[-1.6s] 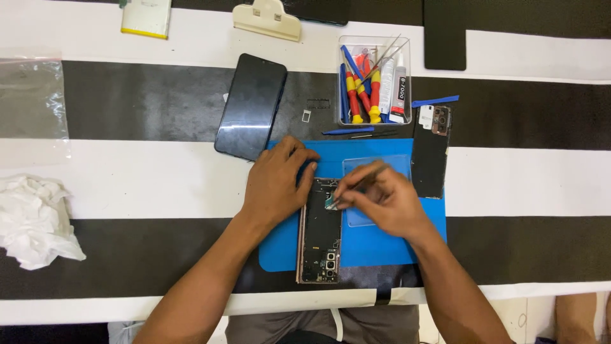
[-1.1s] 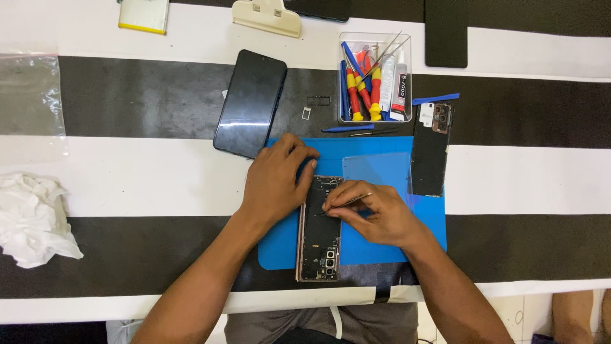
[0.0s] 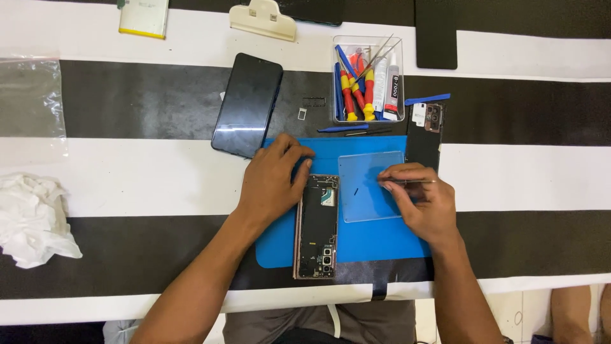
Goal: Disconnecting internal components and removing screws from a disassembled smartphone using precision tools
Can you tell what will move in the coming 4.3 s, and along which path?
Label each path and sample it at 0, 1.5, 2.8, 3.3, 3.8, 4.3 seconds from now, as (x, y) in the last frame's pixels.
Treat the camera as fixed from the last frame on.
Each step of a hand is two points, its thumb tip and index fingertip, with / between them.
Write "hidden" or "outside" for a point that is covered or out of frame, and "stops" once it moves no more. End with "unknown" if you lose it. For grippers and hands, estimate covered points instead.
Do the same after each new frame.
dark metal precision tweezers: (406, 182) (352, 170) (350, 158) (350, 159) (351, 164) (349, 168)
red and yellow precision screwdriver: hidden hidden hidden hidden (288, 175) (278, 153)
left hand: (309, 160)/(312, 154) (309, 166)/(309, 163) (309, 166)/(311, 163) (296, 168)/(294, 159) (290, 177)/(290, 165) (277, 154)/(279, 128)
right hand: (385, 182)/(393, 174) (337, 171)/(340, 164) (333, 163)/(338, 155) (332, 165)/(337, 157) (334, 167)/(337, 160) (331, 173)/(337, 165)

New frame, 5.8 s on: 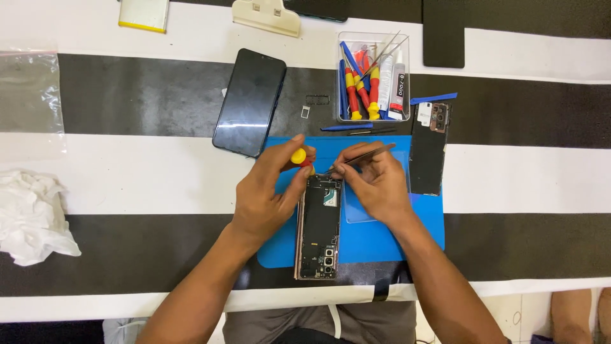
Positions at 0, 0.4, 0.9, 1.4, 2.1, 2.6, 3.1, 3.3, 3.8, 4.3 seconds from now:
dark metal precision tweezers: (361, 159) (356, 160) (357, 160) (356, 161) (356, 166) stops
left hand: (309, 169)/(302, 137) (310, 168)/(307, 140) (311, 169)/(311, 143) (327, 171)/(325, 145) (328, 170)/(327, 141) (323, 168)/(325, 147) (325, 170)/(316, 158) (322, 170)/(314, 158) (318, 167)/(307, 153) (319, 167)/(308, 153)
right hand: (340, 166)/(345, 157) (337, 167)/(342, 158) (337, 168)/(342, 157) (339, 169)/(343, 157) (337, 172)/(343, 164) (335, 173)/(341, 165) stops

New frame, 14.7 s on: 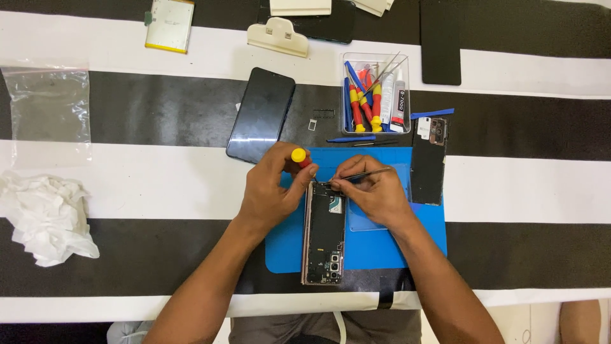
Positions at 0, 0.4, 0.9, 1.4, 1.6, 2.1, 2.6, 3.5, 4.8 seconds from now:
dark metal precision tweezers: (358, 176) (360, 174) (401, 189) (416, 187) (375, 186) (366, 182) (367, 179) (366, 179) (352, 188)
red and yellow precision screwdriver: (305, 163) (304, 163) (308, 165) (298, 161) (295, 160) (304, 165) (304, 164) (309, 169) (316, 176)
left hand: (315, 167)/(305, 152) (315, 169)/(306, 153) (318, 171)/(310, 155) (306, 162)/(296, 151) (303, 161)/(292, 151) (316, 168)/(306, 155) (315, 169)/(306, 153) (320, 174)/(313, 158) (321, 175)/(329, 175)
right hand: (335, 183)/(343, 176) (338, 180)/(346, 174) (372, 194)/(383, 189) (385, 192)/(398, 185) (350, 195)/(358, 185) (347, 187)/(353, 180) (347, 186)/(354, 179) (347, 186)/(354, 178) (331, 194)/(335, 187)

